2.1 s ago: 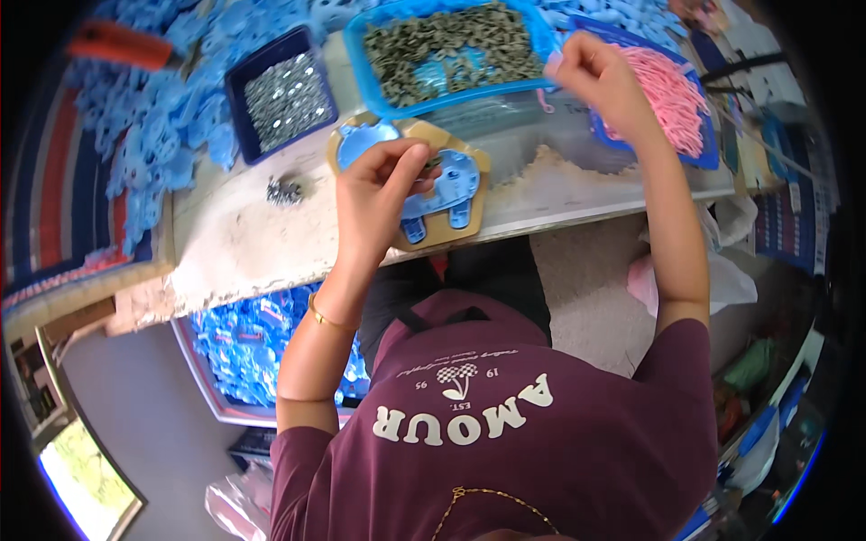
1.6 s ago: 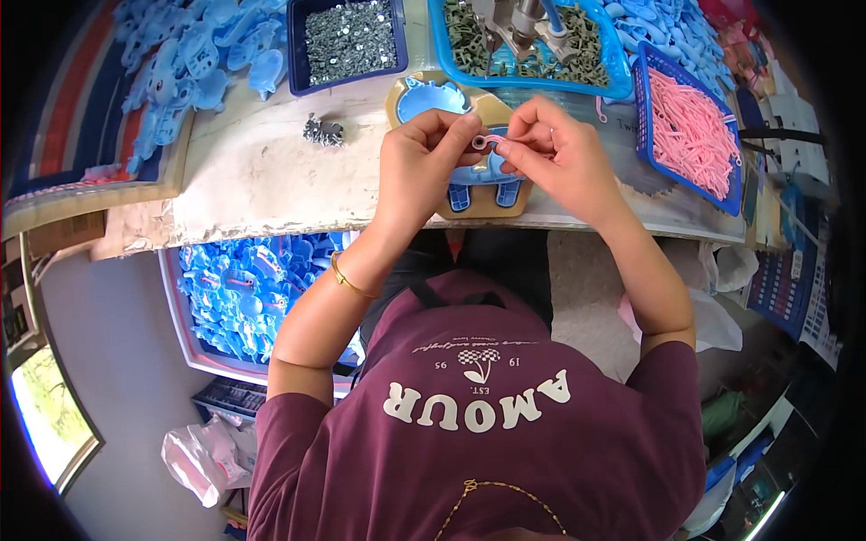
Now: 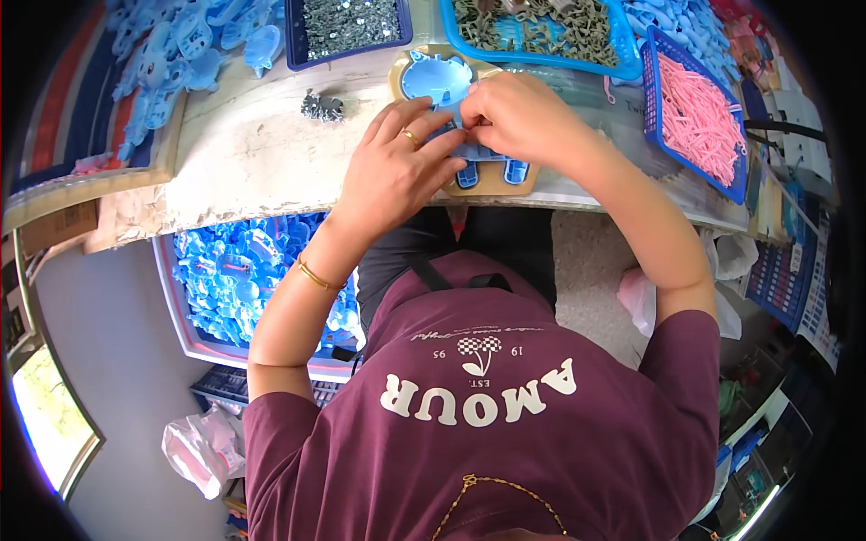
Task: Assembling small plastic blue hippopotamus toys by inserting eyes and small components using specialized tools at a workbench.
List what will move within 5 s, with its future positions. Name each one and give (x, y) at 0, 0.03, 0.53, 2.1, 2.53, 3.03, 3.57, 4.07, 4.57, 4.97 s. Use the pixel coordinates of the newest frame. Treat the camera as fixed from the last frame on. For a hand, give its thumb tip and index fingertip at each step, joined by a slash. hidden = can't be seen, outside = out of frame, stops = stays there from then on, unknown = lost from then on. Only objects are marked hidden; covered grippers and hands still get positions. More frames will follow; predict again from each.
blue hippo body shell: (453, 111) (454, 111) (449, 105) (455, 121) (455, 121) (455, 121) (490, 135) (507, 133) stops
orange electric screwdriver: outside outside outside outside outside outside (510, 41) (590, 29) (584, 45) (554, 29)
left hand: (453, 153)/(451, 134) (455, 158)/(453, 135) (467, 167)/(451, 143) (335, 53)/(324, 53) (362, 33)/(353, 33) (435, 60)/(422, 50) (494, 117)/(484, 103) (512, 149)/(506, 117) (507, 156)/(497, 134) (504, 154)/(497, 133)
right hand: (477, 132)/(479, 127) (477, 132)/(479, 127) (476, 125)/(475, 123) outside outside outside outside (530, 25)/(526, 2) (528, 38)/(537, 21) (502, 32)/(502, 4)

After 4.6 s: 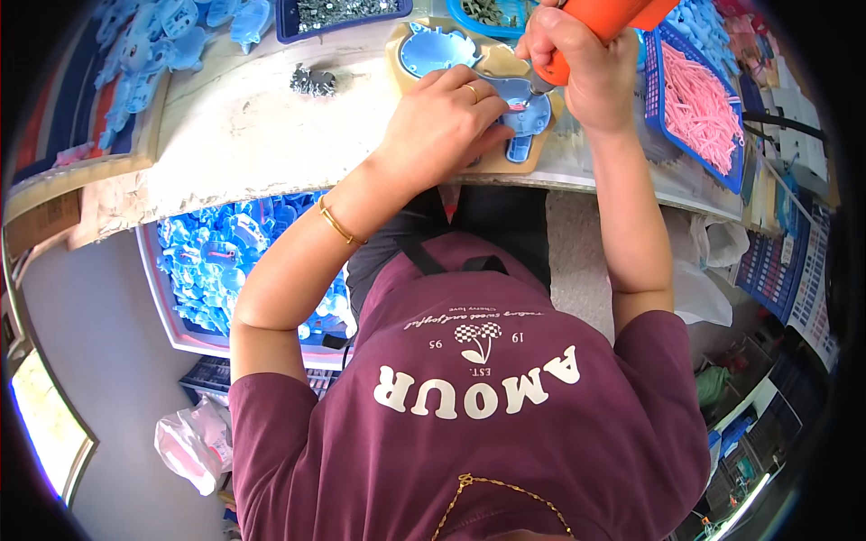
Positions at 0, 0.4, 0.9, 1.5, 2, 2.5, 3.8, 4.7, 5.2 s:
blue hippo body shell: (514, 105) (517, 102) (478, 97) (495, 108) (493, 109) (473, 101) hidden hidden hidden
pink plastic lever: (517, 107) (517, 107) (517, 107) (517, 107) (517, 107) (482, 106) hidden hidden hidden
orange electric screwdriver: (595, 24) (567, 6) hidden hidden hidden hidden hidden hidden hidden
metal pneumatic tool with blue hose: hidden hidden hidden (523, 31) (503, 35) outside stops
blue hippo leg piece: hidden hidden hidden hidden hidden hidden hidden (545, 23) (521, 111)
left hand: (507, 133)/(497, 111) (505, 131)/(498, 109) (463, 146)/(470, 122) (470, 145)/(471, 122) (467, 144)/(482, 115) (417, 152)/(425, 137) (506, 213)/(520, 197) (518, 74)/(538, 40) (505, 164)/(521, 126)
right hand: (538, 14)/outside (514, 4)/outside unknown

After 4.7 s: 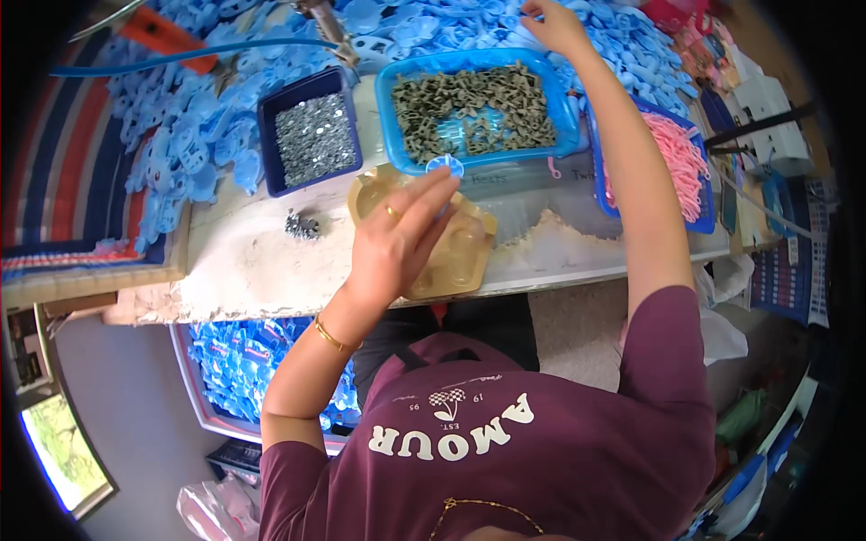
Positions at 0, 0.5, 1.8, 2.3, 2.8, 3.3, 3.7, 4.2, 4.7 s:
blue hippo leg piece: (445, 168) (457, 239) (459, 273) stops
blue hippo body shell: hidden hidden (209, 171) (297, 273) (411, 214) (436, 230) (447, 229) (445, 227) (431, 230)
left hand: (447, 208)/(452, 177) (461, 281)/(466, 247) (224, 171)/(219, 167) (223, 292)/(243, 279) (346, 272)/(319, 237) (445, 265)/(429, 219) (454, 257)/(444, 211) (449, 259)/(442, 210) (439, 224)/(420, 175)
right hand: (521, 25)/(519, 11) outside (405, 229)/(395, 218) (360, 307)/(321, 257) (450, 249)/(425, 240) (484, 249)/(466, 198) (480, 252)/(463, 201) (490, 112)/(487, 100) (466, 124)/(459, 119)

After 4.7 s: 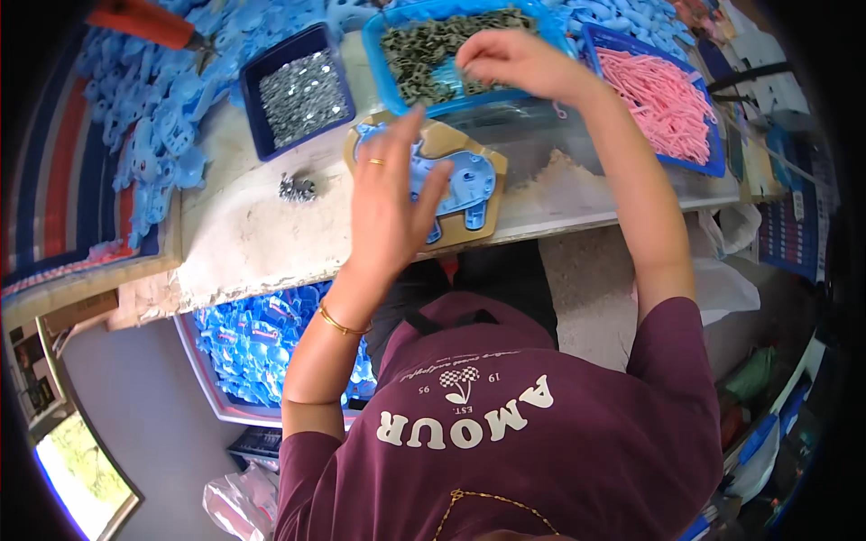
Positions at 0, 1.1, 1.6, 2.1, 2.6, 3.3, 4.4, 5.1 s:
orange electric screwdriver: (146, 23) (146, 23) (146, 23) (146, 23) (146, 23) hidden (239, 106) (345, 51)
small olive plastic part: (464, 73) (443, 171) (429, 177) (429, 192) (408, 193) hidden (416, 190) (416, 190)
pink plastic lever: hidden (572, 53) (448, 169) (450, 178) (424, 193) (440, 186) (452, 177) (452, 177)
left hand: (447, 168)/(423, 117) (429, 146)/(433, 148) (423, 152)/(430, 161) (409, 162)/(416, 156) (390, 191)/(387, 181) (426, 223)/(421, 197) (312, 160)/(307, 156) (343, 94)/(330, 87)
right hand: (466, 69)/(458, 65) (583, 69)/(578, 60) (461, 176)/(454, 154) (450, 188)/(445, 173) (432, 190)/(434, 183) (467, 184)/(468, 176) (121, 146)/(143, 87) (234, 60)/(222, 8)

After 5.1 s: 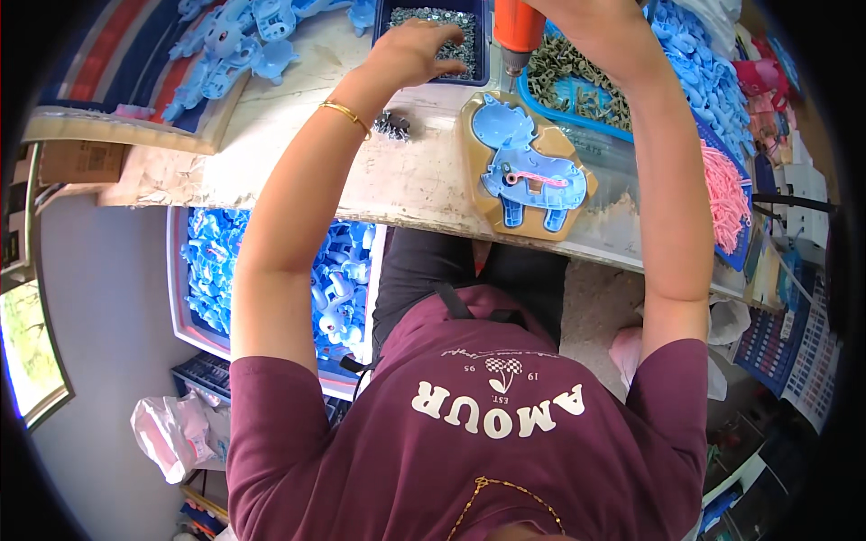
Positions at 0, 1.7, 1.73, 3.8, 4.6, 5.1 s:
orange electric screwdriver: (518, 27) (608, 108) (611, 109) hidden (495, 27) (495, 27)
metal pneumatic tool with blue hose: hidden hidden hidden (576, 94) (603, 79) (603, 79)
blue hippo body shell: (528, 165) (551, 182) (548, 179) (534, 176) (536, 166) hidden
left hand: (458, 60)/(447, 49) (548, 193)/(541, 170) (549, 192)/(542, 165) (509, 210)/(525, 186) (515, 210)/(523, 195) (262, 269)/(253, 230)
right hand: outside (574, 84)/(567, 61) (577, 88)/(572, 66) unknown

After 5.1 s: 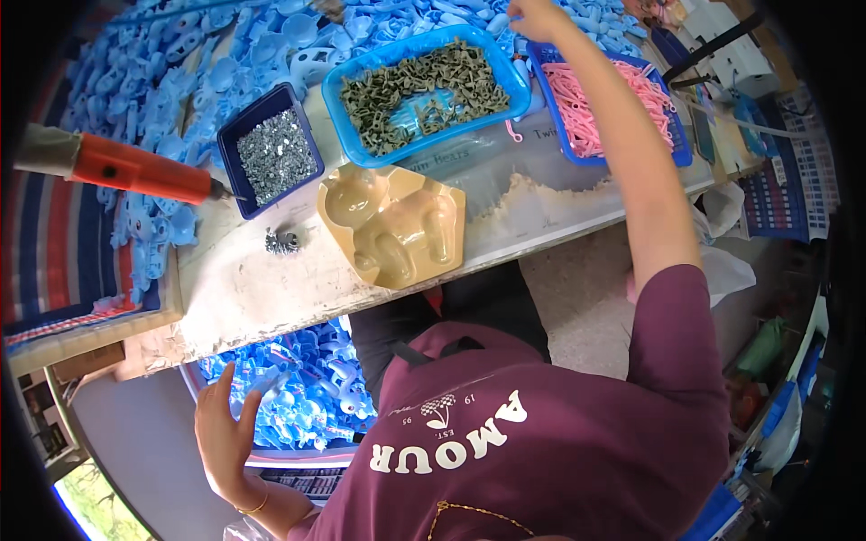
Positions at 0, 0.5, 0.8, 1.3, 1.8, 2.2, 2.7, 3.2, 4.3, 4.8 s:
blue hippo leg piece: hidden (494, 30) (478, 152) (449, 238) (432, 220) hidden hidden hidden (446, 251) (446, 251)
blue hippo leg piece: hidden hidden hidden hidden (429, 73) (400, 243) (402, 246) hidden (412, 261) (412, 261)
blue hippo body shell: hidden hidden hidden hidden hidden hidden (172, 236) (171, 300) (383, 213) (418, 216)
left hand: (248, 395)/(229, 370) (396, 276)/(398, 225) (455, 184)/(465, 128) (435, 271)/(452, 243) (452, 262)/(448, 249) (389, 296)/(390, 282) (203, 236)/(195, 225) (140, 331)/(152, 313) (399, 268)/(355, 214) (445, 250)/(414, 193)
right hand: (510, 25)/(514, 22) (513, 22)/(509, 18) (469, 124)/(467, 138) (469, 17)/(471, 16) (445, 80)/(443, 71) (407, 268)/(412, 243) (415, 265)/(420, 252) (380, 272)/(385, 264) (439, 237)/(410, 210) (458, 230)/(431, 181)

